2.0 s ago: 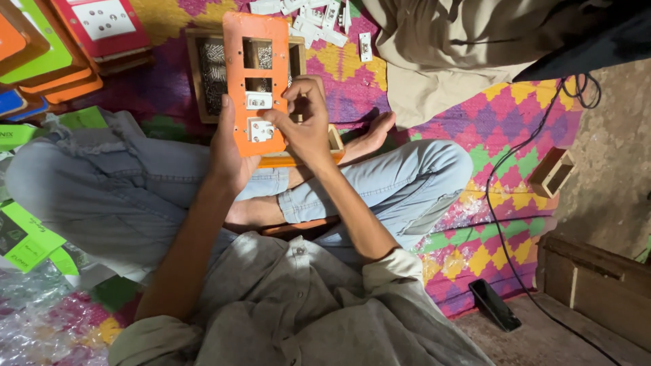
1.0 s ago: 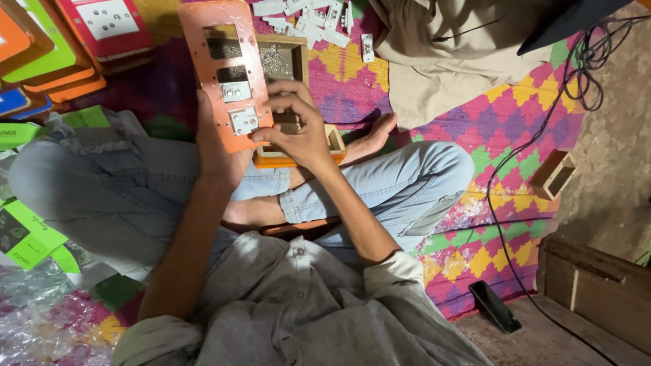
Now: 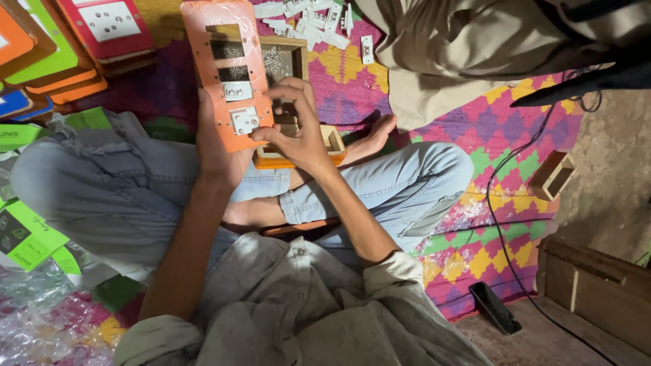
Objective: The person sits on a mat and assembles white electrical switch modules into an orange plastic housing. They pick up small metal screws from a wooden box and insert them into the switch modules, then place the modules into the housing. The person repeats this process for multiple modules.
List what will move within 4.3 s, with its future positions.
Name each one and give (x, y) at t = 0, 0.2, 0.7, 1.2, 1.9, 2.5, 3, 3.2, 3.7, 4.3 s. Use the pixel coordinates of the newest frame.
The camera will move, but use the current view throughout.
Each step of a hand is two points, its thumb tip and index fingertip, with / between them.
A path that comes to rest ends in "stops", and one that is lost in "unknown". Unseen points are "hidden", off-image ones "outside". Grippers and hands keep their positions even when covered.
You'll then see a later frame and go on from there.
orange switch plate with white modules: (229, 76) (229, 77) (228, 77) (227, 77) (267, 76) (267, 99) (261, 96) (262, 93) (258, 89) (256, 93)
left hand: (197, 93)/(243, 80) (197, 92)/(242, 81) (197, 93)/(241, 80) (196, 92)/(242, 78) (255, 109)/(234, 83) (277, 118)/(266, 100) (270, 110)/(258, 98) (271, 107)/(260, 93) (268, 101)/(257, 86) (265, 104)/(255, 88)
right hand: (251, 139)/(266, 95) (250, 139)/(263, 100) (250, 139)/(266, 99) (251, 138)/(266, 96) (271, 121)/(269, 87) (279, 128)/(280, 97) (274, 122)/(277, 99) (273, 119)/(274, 99) (271, 115)/(272, 94) (268, 117)/(269, 97)

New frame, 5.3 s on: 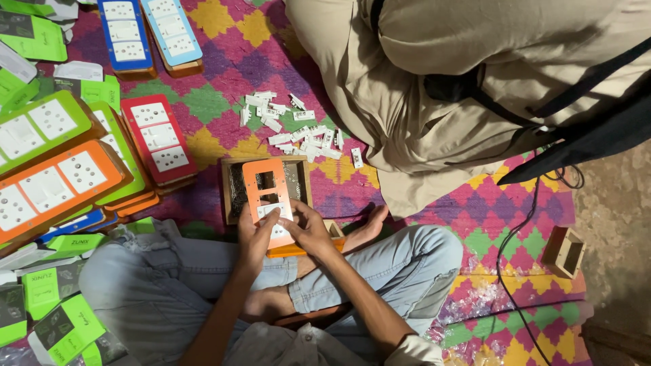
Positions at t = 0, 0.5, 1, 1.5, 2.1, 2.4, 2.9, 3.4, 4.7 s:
orange switch plate with white modules: (270, 202) (269, 202) (269, 202) (269, 202) (262, 202) (260, 201) (191, 194) (165, 194) (230, 197)
left hand: (277, 211)/(269, 199) (276, 211)/(269, 201) (276, 210)/(269, 202) (276, 210)/(269, 200) (272, 213)/(262, 205) (269, 214)/(261, 206) (210, 206)/(191, 200) (189, 206)/(169, 201) (246, 212)/(229, 208)
right hand: (279, 222)/(279, 204) (279, 222)/(280, 203) (278, 222)/(280, 202) (278, 221)/(280, 203) (280, 227)/(288, 199) (278, 232)/(287, 200) (295, 201)/(293, 189) (247, 199)/(246, 195) (269, 208)/(267, 201)

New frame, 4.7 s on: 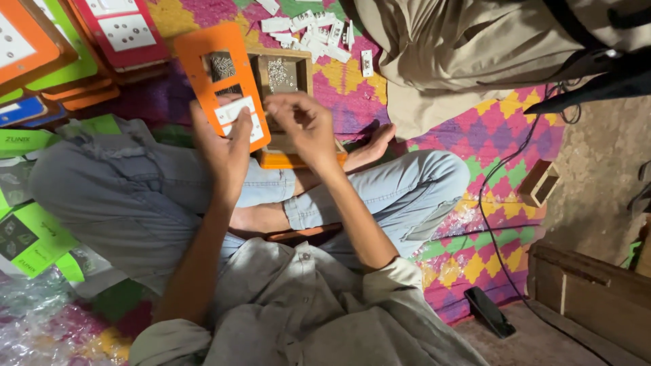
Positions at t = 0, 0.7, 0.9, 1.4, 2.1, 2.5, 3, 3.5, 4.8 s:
orange switch plate with white modules: (225, 89) (190, 86) (191, 84) (193, 88) (191, 92) (197, 92) (192, 91) (192, 92) (233, 94)
small wooden box with orange sides: (299, 155) (296, 152) (304, 154) (305, 153) (323, 183) (359, 165) (349, 97) (348, 103) (348, 103)
left hand: (246, 112)/(225, 103) (216, 104)/(192, 97) (217, 103)/(186, 92) (217, 103)/(190, 95) (213, 101)/(187, 97) (217, 104)/(191, 95) (213, 104)/(189, 100) (214, 102)/(188, 97) (251, 114)/(232, 103)
right hand: (273, 109)/(270, 100) (298, 173)/(296, 147) (307, 179)/(302, 155) (308, 174)/(299, 158) (320, 210)/(312, 193) (369, 198)/(357, 178) (347, 115)/(336, 94) (294, 151)/(291, 135) (292, 138)/(293, 131)

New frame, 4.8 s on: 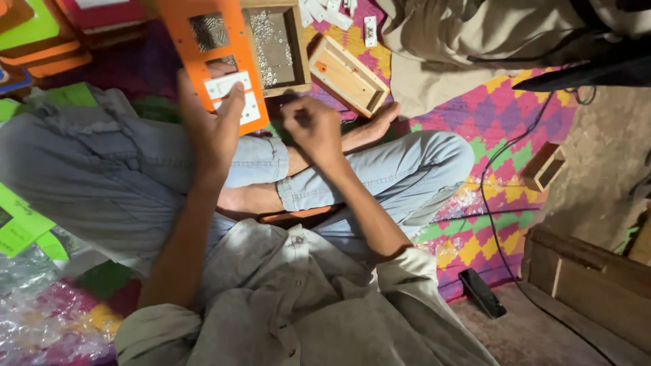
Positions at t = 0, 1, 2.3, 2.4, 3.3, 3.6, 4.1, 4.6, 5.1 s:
orange switch plate with white modules: (219, 63) (271, 79) (281, 88) (279, 87) (274, 83) (279, 87) (276, 90) (276, 90) (270, 76)
left hand: (239, 87)/(218, 73) (282, 106)/(267, 91) (286, 113)/(272, 90) (284, 114)/(271, 91) (283, 110)/(268, 90) (285, 112)/(271, 93) (283, 115)/(269, 92) (283, 113)/(268, 89) (281, 103)/(264, 82)
right hand: (286, 114)/(287, 106) (293, 104)/(294, 100) (289, 113)/(292, 94) (289, 113)/(292, 94) (293, 108)/(291, 88) (288, 107)/(288, 87) (285, 110)/(288, 85) (284, 110)/(289, 83) (289, 98)/(296, 88)

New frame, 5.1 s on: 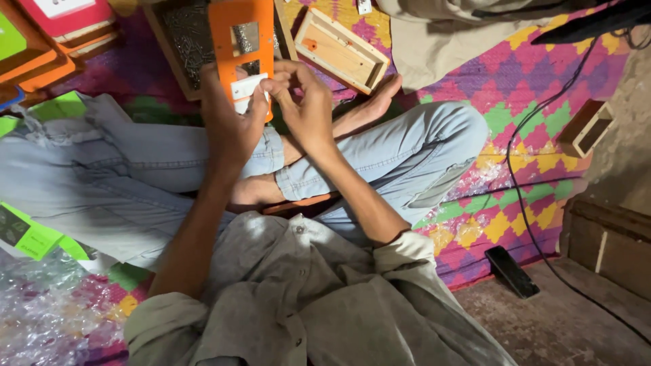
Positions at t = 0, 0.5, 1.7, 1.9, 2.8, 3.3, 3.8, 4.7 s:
orange switch plate with white modules: (244, 61) (261, 57) (244, 58) (230, 60) (267, 138) (294, 143) (296, 136) (297, 137)
left hand: (260, 89)/(237, 69) (268, 88)/(248, 69) (240, 96)/(218, 79) (242, 99)/(212, 76) (268, 138)/(264, 121) (297, 136)/(290, 118) (304, 139)/(297, 128) (300, 142)/(299, 126)
right hand: (268, 83)/(275, 71) (275, 82)/(274, 86) (255, 90)/(249, 100) (247, 103)/(251, 97) (276, 159)/(273, 148) (187, 55)/(178, 37) (151, 29)/(136, 29) (164, 41)/(133, 15)

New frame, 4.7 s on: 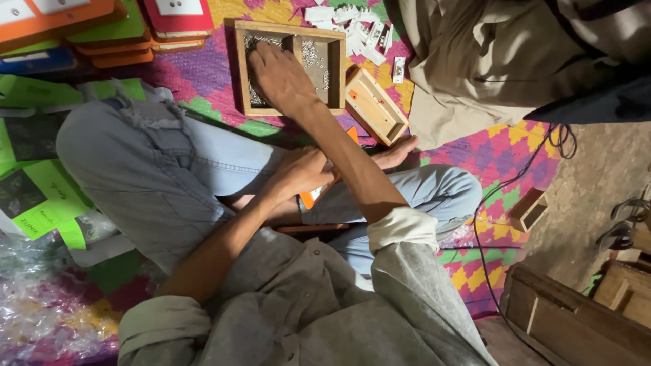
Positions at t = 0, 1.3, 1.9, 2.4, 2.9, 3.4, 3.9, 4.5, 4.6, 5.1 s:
orange switch plate with white modules: (328, 171) (338, 126) (344, 125) (343, 128) (343, 129) (342, 132) (341, 128) (332, 124) (326, 120) (337, 104)
left hand: (331, 176)/(331, 161) (333, 139)/(330, 127) (337, 145)/(331, 130) (339, 148)/(335, 132) (340, 150)/(336, 132) (338, 151)/(331, 133) (340, 147)/(332, 132) (334, 138)/(325, 127) (329, 133)/(323, 124) (343, 169)/(342, 104)
right hand: (255, 66)/(241, 40) (346, 149)/(346, 147) (345, 147)/(350, 146) (338, 146)/(341, 146) (340, 147)/(342, 133) (340, 148)/(342, 136) (339, 145)/(340, 133) (342, 146)/(342, 131) (338, 142)/(335, 131) (370, 136)/(363, 125)

